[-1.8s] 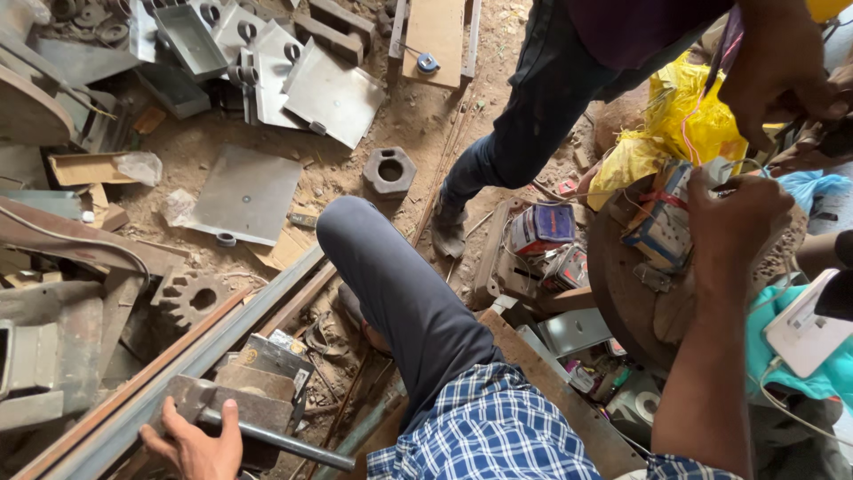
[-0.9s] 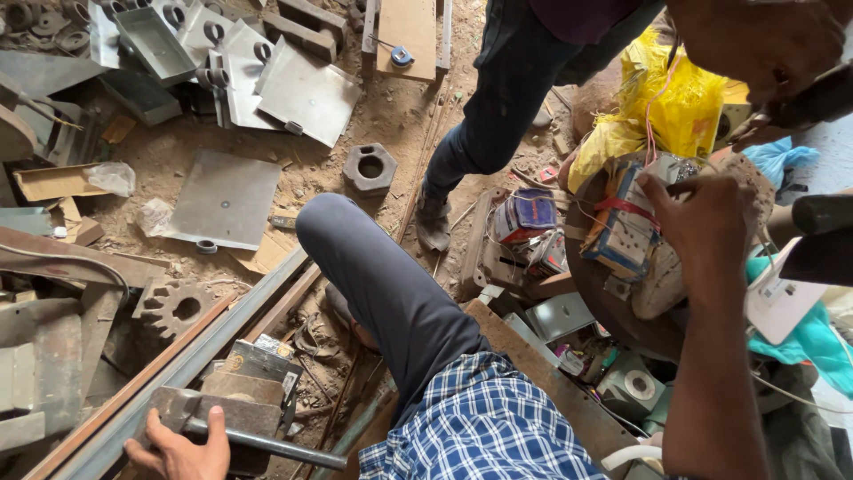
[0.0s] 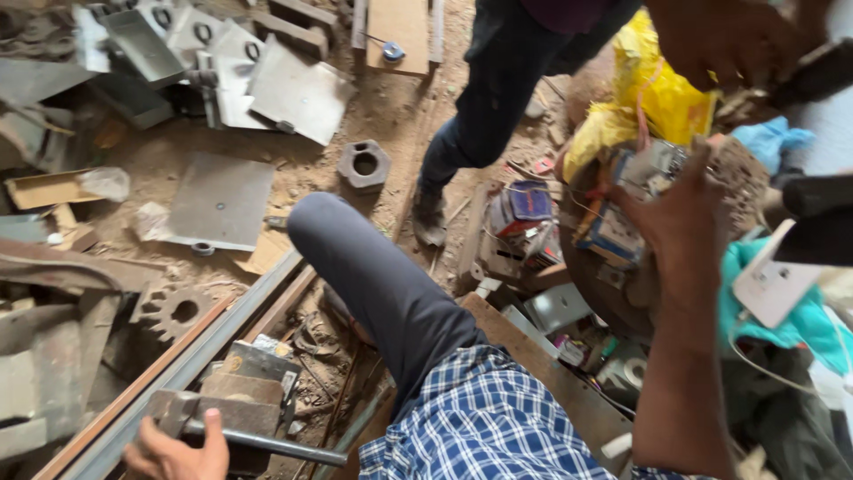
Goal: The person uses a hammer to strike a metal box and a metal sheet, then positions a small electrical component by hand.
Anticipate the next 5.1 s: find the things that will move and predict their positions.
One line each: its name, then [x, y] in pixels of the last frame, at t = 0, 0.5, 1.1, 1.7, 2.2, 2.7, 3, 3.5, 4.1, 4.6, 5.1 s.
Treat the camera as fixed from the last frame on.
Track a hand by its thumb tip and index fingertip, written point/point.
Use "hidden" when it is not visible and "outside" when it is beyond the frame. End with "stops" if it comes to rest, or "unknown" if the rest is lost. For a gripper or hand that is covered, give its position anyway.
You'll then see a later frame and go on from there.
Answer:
blue and white socket board with red tape and charger: [629, 207] [623, 222] [629, 199] [525, 267] [556, 308] [591, 308] [667, 267] [639, 249] [658, 235] [631, 240] [636, 240]
left hand: [211, 412]/[131, 419] [591, 293]/[568, 228] [307, 364]/[313, 308] [155, 442]/[126, 424] [159, 461]/[132, 440] [158, 441]/[142, 419] [156, 434]/[136, 419] [148, 442]/[133, 438] [191, 409]/[157, 418] [195, 415]/[157, 423] [190, 416]/[155, 424]
right hand: [601, 188]/[701, 142] [611, 191]/[726, 169] [593, 199]/[679, 142] [515, 272]/[553, 206] [537, 327]/[577, 265] [561, 320]/[612, 256] [632, 269]/[685, 224] [610, 254]/[651, 215] [620, 242]/[682, 194] [649, 203]/[680, 154] [659, 214]/[672, 190]

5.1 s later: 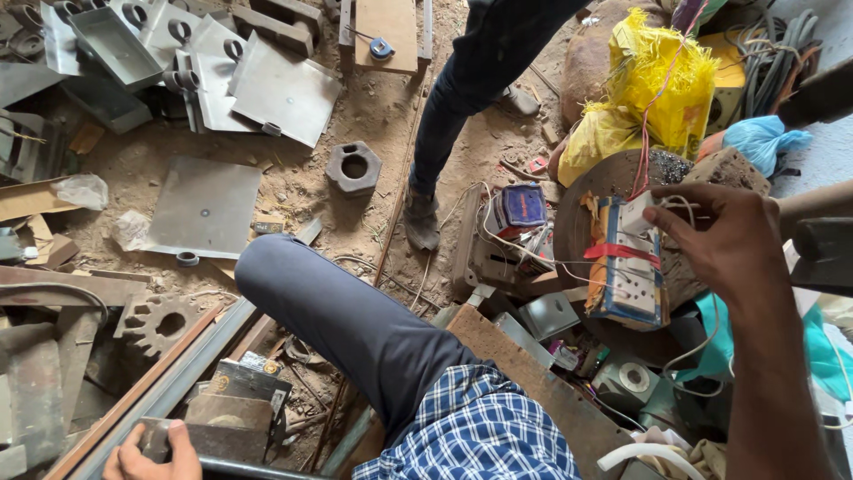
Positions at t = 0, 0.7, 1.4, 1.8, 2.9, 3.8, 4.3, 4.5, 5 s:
square metal sheet with curved bracket: [204, 208] [204, 208] [204, 208] [204, 208] [204, 208] [182, 205] [195, 151] [220, 220] [308, 232]
left hand: [178, 424]/[143, 434] [182, 422]/[135, 430] [187, 417]/[141, 423] [201, 413]/[147, 418] [158, 434]/[115, 441] [208, 413]/[173, 417] [142, 318]/[150, 313] [172, 319]/[214, 268] [345, 322]/[325, 286]
right hand: [649, 218]/[662, 193] [598, 291]/[604, 270] [615, 298]/[620, 292] [615, 284]/[622, 273] [285, 312]/[296, 251] [167, 256]/[151, 223] [242, 72]/[240, 83] [343, 146]/[329, 145] [467, 185]/[447, 188]

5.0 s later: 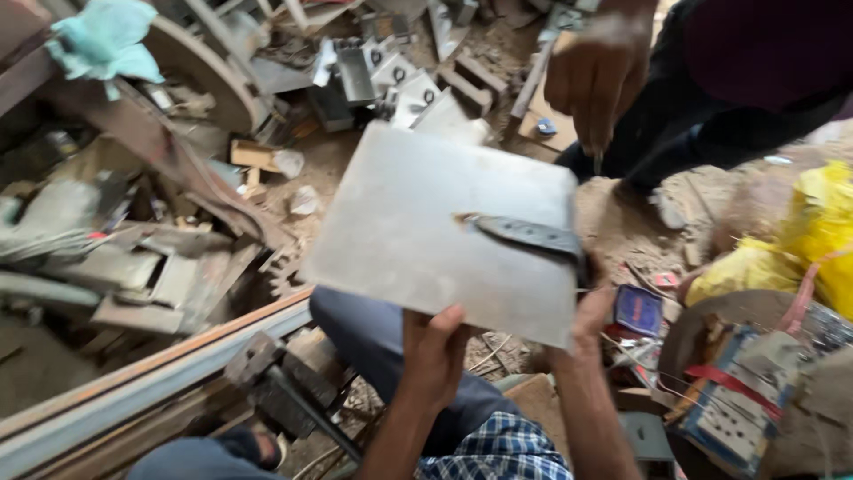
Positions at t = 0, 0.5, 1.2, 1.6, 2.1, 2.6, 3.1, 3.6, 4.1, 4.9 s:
square metal sheet with curved bracket: [450, 233] [476, 260] [475, 260] [477, 257] [495, 261] [490, 262] [484, 264] [481, 266] [478, 264] [491, 253]
left hand: [456, 308]/[451, 276] [474, 327]/[483, 305] [473, 327]/[478, 303] [472, 329]/[481, 312] [487, 330]/[486, 299] [471, 332]/[472, 292] [468, 332]/[479, 301] [466, 330]/[477, 300] [458, 325]/[469, 300] [457, 326]/[477, 299]
right hand: [593, 258]/[575, 253] [633, 285]/[610, 272] [639, 281]/[621, 279] [644, 280]/[626, 276] [657, 285]/[631, 267] [648, 287]/[622, 272] [645, 284]/[627, 277] [650, 282]/[619, 265] [634, 281]/[602, 262] [650, 293]/[610, 275]

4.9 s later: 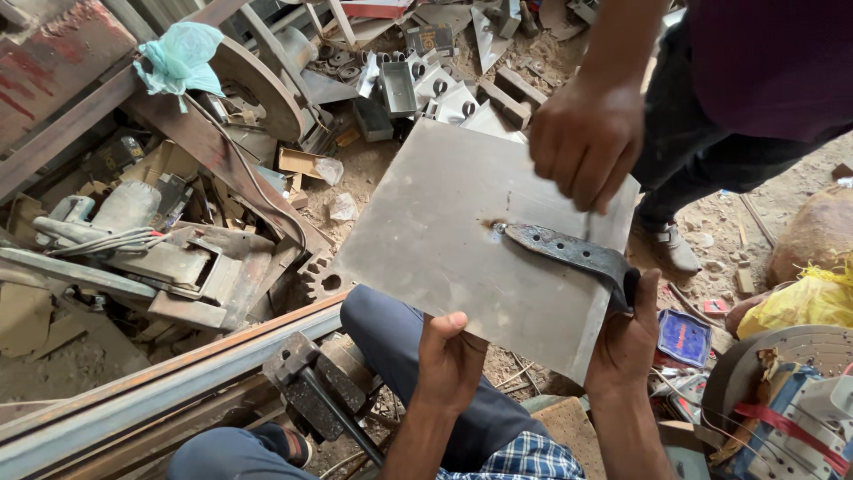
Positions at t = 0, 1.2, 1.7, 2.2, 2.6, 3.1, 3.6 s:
square metal sheet with curved bracket: [488, 243] [439, 189] [404, 195] [386, 235] stops
left hand: [456, 317]/[476, 290] [318, 372]/[274, 357] [322, 370]/[275, 356] [323, 372]/[275, 358] [324, 370]/[275, 354] [324, 374]/[278, 360] [327, 381]/[288, 367]
right hand: [656, 275]/[613, 259] [460, 161]/[455, 158] [414, 161]/[424, 154] [418, 242]/[417, 244] [408, 294]/[410, 298] [384, 356]/[396, 293] [417, 353]/[423, 306]

